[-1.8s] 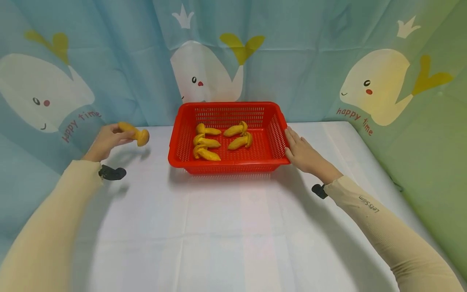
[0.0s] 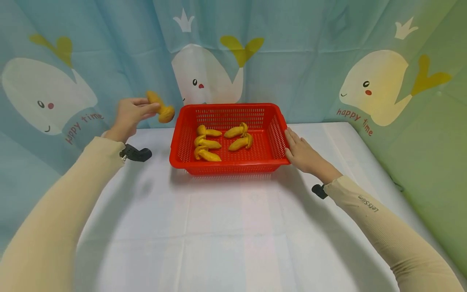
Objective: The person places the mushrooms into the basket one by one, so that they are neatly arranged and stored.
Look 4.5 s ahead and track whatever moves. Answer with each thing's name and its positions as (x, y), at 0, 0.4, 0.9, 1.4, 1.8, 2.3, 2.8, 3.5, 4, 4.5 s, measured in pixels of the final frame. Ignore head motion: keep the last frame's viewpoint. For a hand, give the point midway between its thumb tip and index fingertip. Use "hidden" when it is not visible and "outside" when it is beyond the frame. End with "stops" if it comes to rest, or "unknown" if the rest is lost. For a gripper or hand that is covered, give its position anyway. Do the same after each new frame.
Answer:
yellow toy mushroom: (161, 107) (177, 103) (199, 106) (216, 112) (230, 121) (238, 125) (242, 130) (242, 141) (245, 147) (244, 150)
left hand: (156, 102) (173, 97) (194, 100) (211, 105) (225, 111) (235, 118) (238, 122) (239, 136) (241, 142) (239, 147)

